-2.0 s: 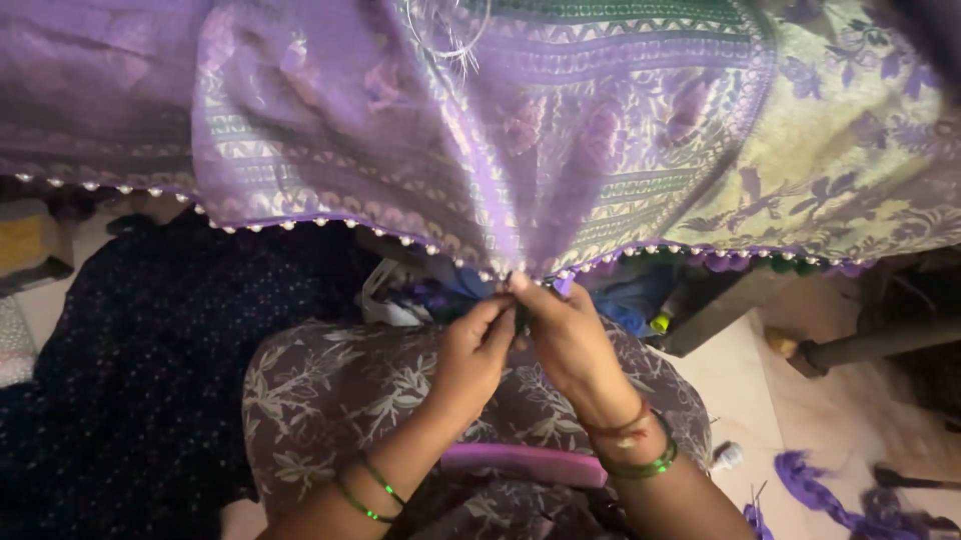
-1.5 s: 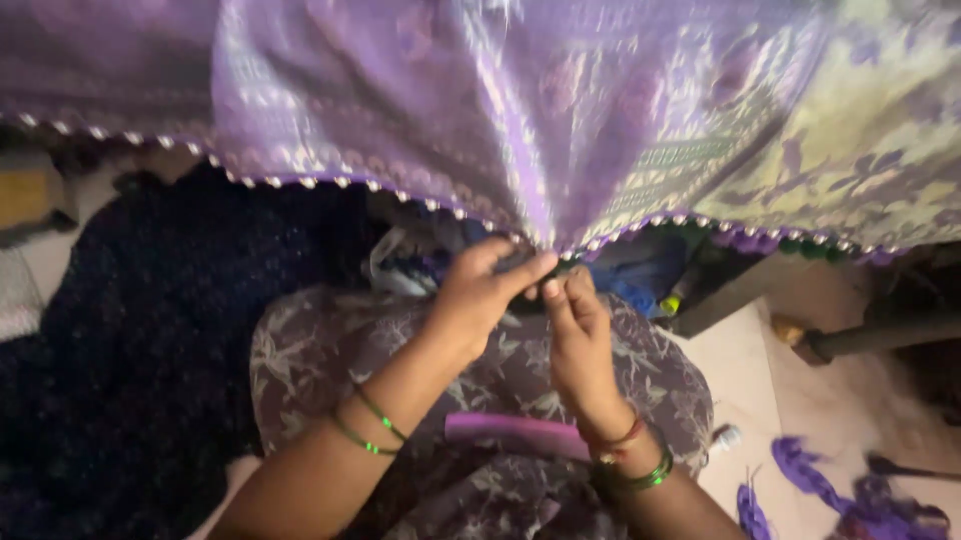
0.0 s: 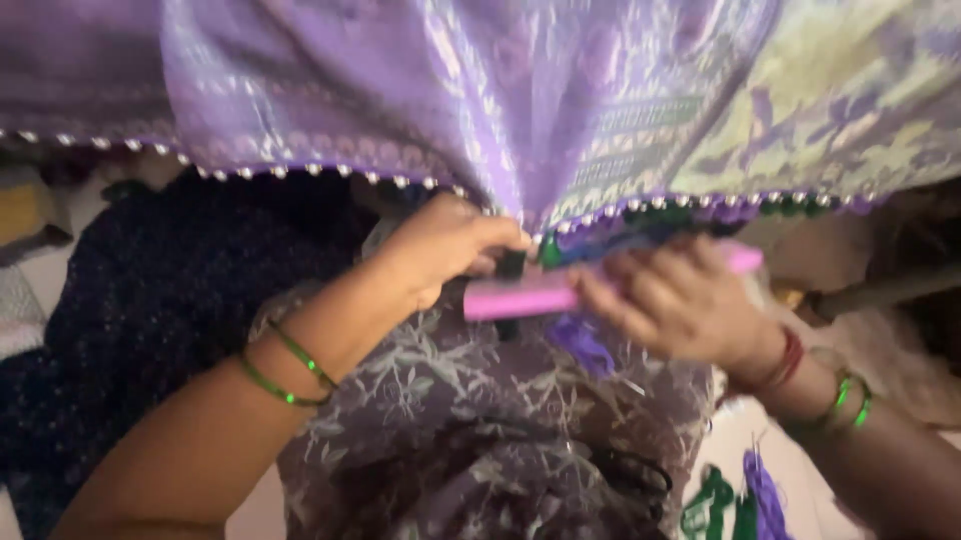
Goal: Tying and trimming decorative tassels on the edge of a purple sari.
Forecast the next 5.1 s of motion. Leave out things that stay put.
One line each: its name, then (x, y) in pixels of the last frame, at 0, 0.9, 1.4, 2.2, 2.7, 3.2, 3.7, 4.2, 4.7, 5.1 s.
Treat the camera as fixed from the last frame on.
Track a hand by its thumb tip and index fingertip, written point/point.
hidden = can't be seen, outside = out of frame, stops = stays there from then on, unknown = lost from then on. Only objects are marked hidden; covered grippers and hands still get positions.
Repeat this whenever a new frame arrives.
pink comb: (608, 282) (700, 318) (642, 308) (758, 389) (496, 418) stops
dark green thread tassel: (509, 293) (538, 278) (506, 313) (501, 294) (503, 299) (523, 283) (507, 268) (530, 271) (523, 279) (532, 299)
left hand: (519, 234)/(525, 241) (524, 261)/(532, 257) (508, 251)/(520, 254) (504, 260)/(517, 272) (514, 257)/(527, 265) (506, 262)/(520, 271) (506, 282)/(509, 276) (530, 259)/(540, 263) (525, 257)/(511, 239) (526, 255)/(539, 259)
right hand: (608, 279)/(585, 263) (656, 291)/(670, 287) (612, 311)/(629, 307) (727, 389)/(739, 374) (542, 349)/(548, 326) (590, 295)/(586, 288) (522, 240)/(507, 249) (529, 283)/(523, 283) (536, 264)/(521, 273) (547, 281)/(545, 272)

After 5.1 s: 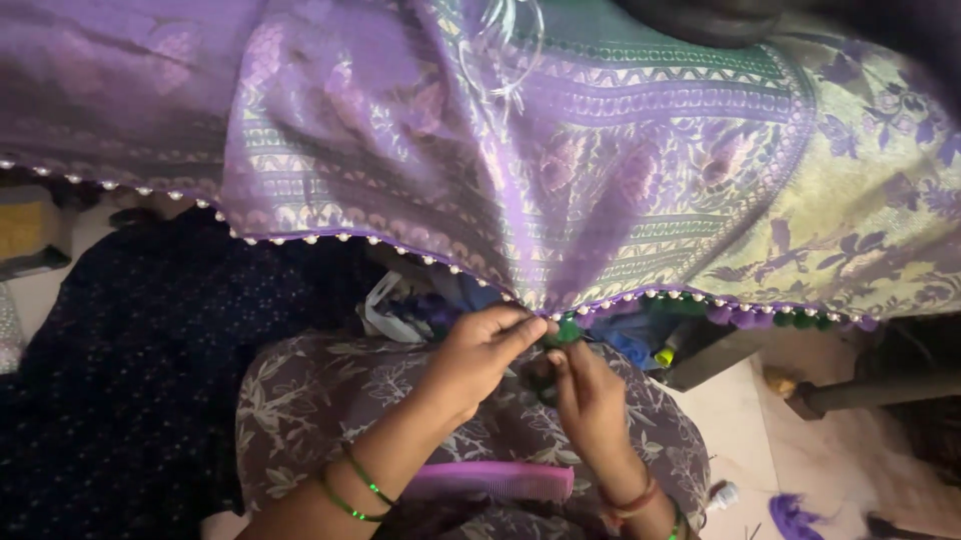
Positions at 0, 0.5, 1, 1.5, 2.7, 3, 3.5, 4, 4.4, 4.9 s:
dark green thread tassel: (542, 369) (535, 337) (535, 366) (529, 364) (535, 377) (529, 369) (527, 356) (522, 348) (502, 365) (492, 334)
silver thread strand: hidden hidden (512, 88) (557, 261) (529, 361) (524, 379) (535, 398) (563, 350) hidden hidden
left hand: (539, 326)/(551, 329) (543, 335)/(546, 332) (544, 339)/(545, 335) (547, 337)/(542, 333) (545, 338)/(560, 342) (539, 330)/(553, 336) (527, 325)/(543, 331) (527, 319)/(537, 324) (529, 327)/(525, 315) (518, 315)/(519, 302)
right hand: (557, 351)/(555, 340) (602, 118)/(583, 95) (555, 94)/(543, 86) (586, 338)/(586, 331) (539, 408)/(532, 359) (543, 406)/(551, 351) (571, 427)/(578, 394) (607, 382)/(596, 366) (545, 314)/(517, 297) (507, 290)/(489, 283)

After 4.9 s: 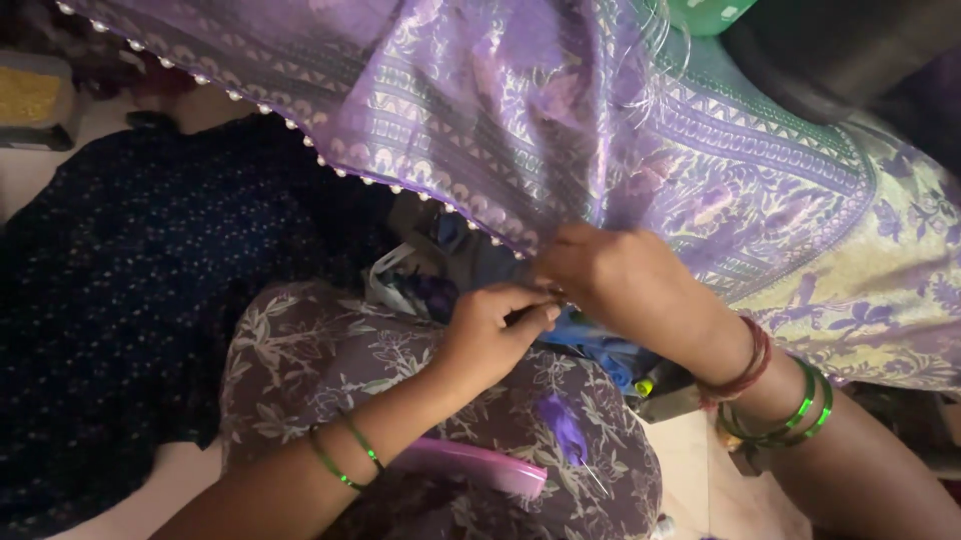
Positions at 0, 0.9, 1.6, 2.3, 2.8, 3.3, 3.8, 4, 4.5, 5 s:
dark green thread tassel: (522, 327) (544, 366) (550, 369) (547, 354) (544, 370) (539, 377) (540, 364) (528, 376) (531, 377) (525, 352)
silver thread strand: hidden (567, 346) (573, 354) (576, 329) (581, 346) (571, 359) (571, 348) (584, 349) (580, 362) (589, 357)
left hand: (553, 314)/(554, 302) (561, 325)/(571, 334) (565, 332)/(571, 334) (561, 335)/(561, 331) (560, 337)/(559, 333) (563, 340)/(563, 341) (550, 341)/(553, 340) (552, 348)/(555, 343) (550, 362)/(555, 348) (559, 353)/(555, 335)
right hand: (559, 286)/(545, 276) (587, 367)/(596, 349) (574, 391)/(585, 383) (584, 339)/(601, 321) (572, 403)/(576, 398) (563, 483)/(558, 476) (635, 423)/(639, 410) (614, 389)/(624, 356) (609, 397)/(604, 365) (641, 415)/(617, 370)

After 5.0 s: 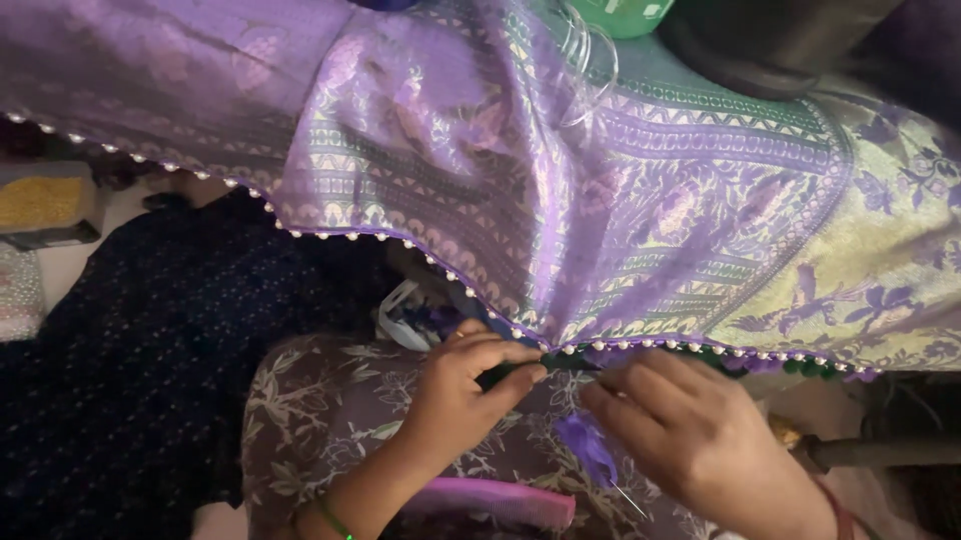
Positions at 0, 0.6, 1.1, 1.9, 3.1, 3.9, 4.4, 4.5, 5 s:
dark green thread tassel: (506, 376) (518, 389) (528, 399) (514, 376) (538, 382) (542, 380) (559, 370) (560, 374) (534, 359)
left hand: (538, 373)/(534, 356) (527, 371)/(530, 351) (540, 377)/(546, 364) (542, 367)/(537, 359) (521, 331)/(525, 338) (561, 347)/(566, 350) (564, 348)/(572, 347) (563, 348)/(571, 347) (554, 340)/(549, 336)
right hand: (619, 430)/(587, 387) (540, 323)/(527, 316) (574, 377)/(576, 363) (558, 347)/(547, 332) (570, 358)/(567, 358) (570, 355)/(568, 357) (583, 391)/(578, 390) (600, 409)/(595, 411) (725, 434)/(722, 425)

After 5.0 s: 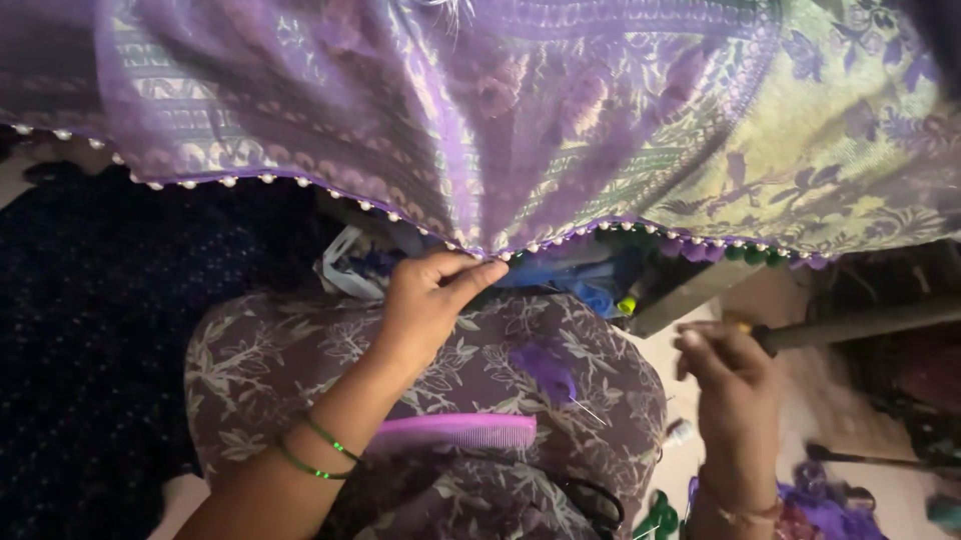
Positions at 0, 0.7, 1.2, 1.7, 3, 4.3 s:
dark green thread tassel: (482, 297) (468, 318) (476, 325) (449, 285) (442, 294) (495, 290)
silver thread strand: (528, 313) (516, 293) (487, 292) hidden hidden (514, 268)
left hand: (501, 274)/(498, 270) (505, 272)/(510, 274) (511, 281)/(508, 276) (484, 268)/(484, 255) (481, 278)/(472, 266) (515, 276)/(500, 271)
right hand: (688, 345)/(686, 336) (533, 280)/(532, 275) (531, 263)/(499, 251) (476, 240)/(473, 225) (478, 259)/(473, 249) (526, 265)/(519, 264)

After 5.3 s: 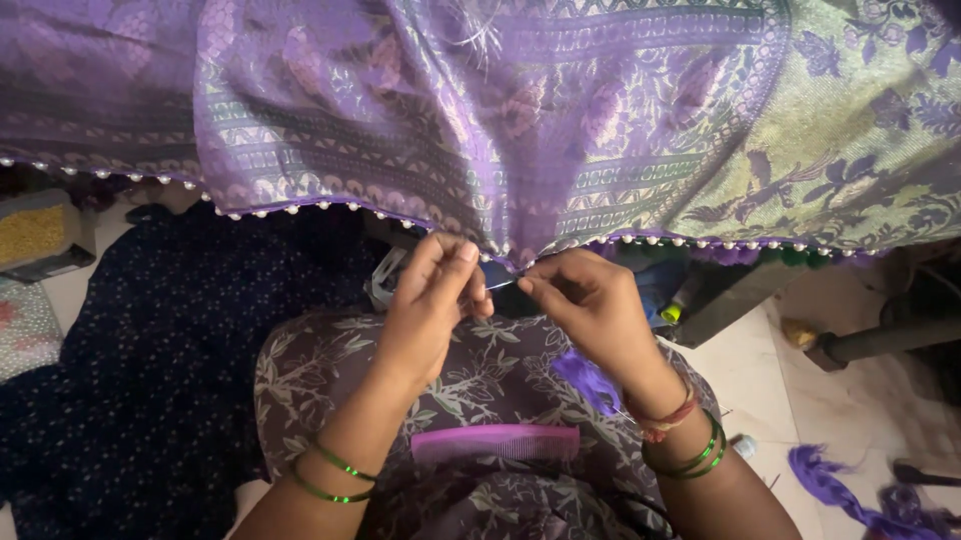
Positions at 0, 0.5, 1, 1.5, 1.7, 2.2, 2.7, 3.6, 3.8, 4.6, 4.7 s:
dark green thread tassel: (510, 300) (510, 300) (522, 312) (506, 311) (500, 331) (487, 323) (511, 336) (512, 305) stops
silver thread strand: (503, 283) (513, 277) (528, 286) hidden hidden hidden (518, 298) (530, 283) (534, 284) (513, 286) (520, 285)
left hand: (468, 252)/(477, 261) (501, 280)/(494, 273) (527, 298)/(521, 296) (523, 305)/(521, 298) (509, 302)/(510, 296) (499, 302)/(498, 290) (510, 306)/(506, 306) (522, 351)/(521, 334) (499, 306)/(517, 277) (492, 273)/(483, 277) (498, 282)/(491, 288)
right hand: (528, 287)/(532, 279) (529, 286)/(533, 276) (549, 287)/(550, 280) (558, 302)/(536, 284) (528, 302)/(517, 275) (528, 304)/(514, 284) (542, 306)/(540, 286) (544, 301)/(549, 293) (553, 301)/(549, 289) (558, 304)/(530, 287) (568, 300)/(542, 283)

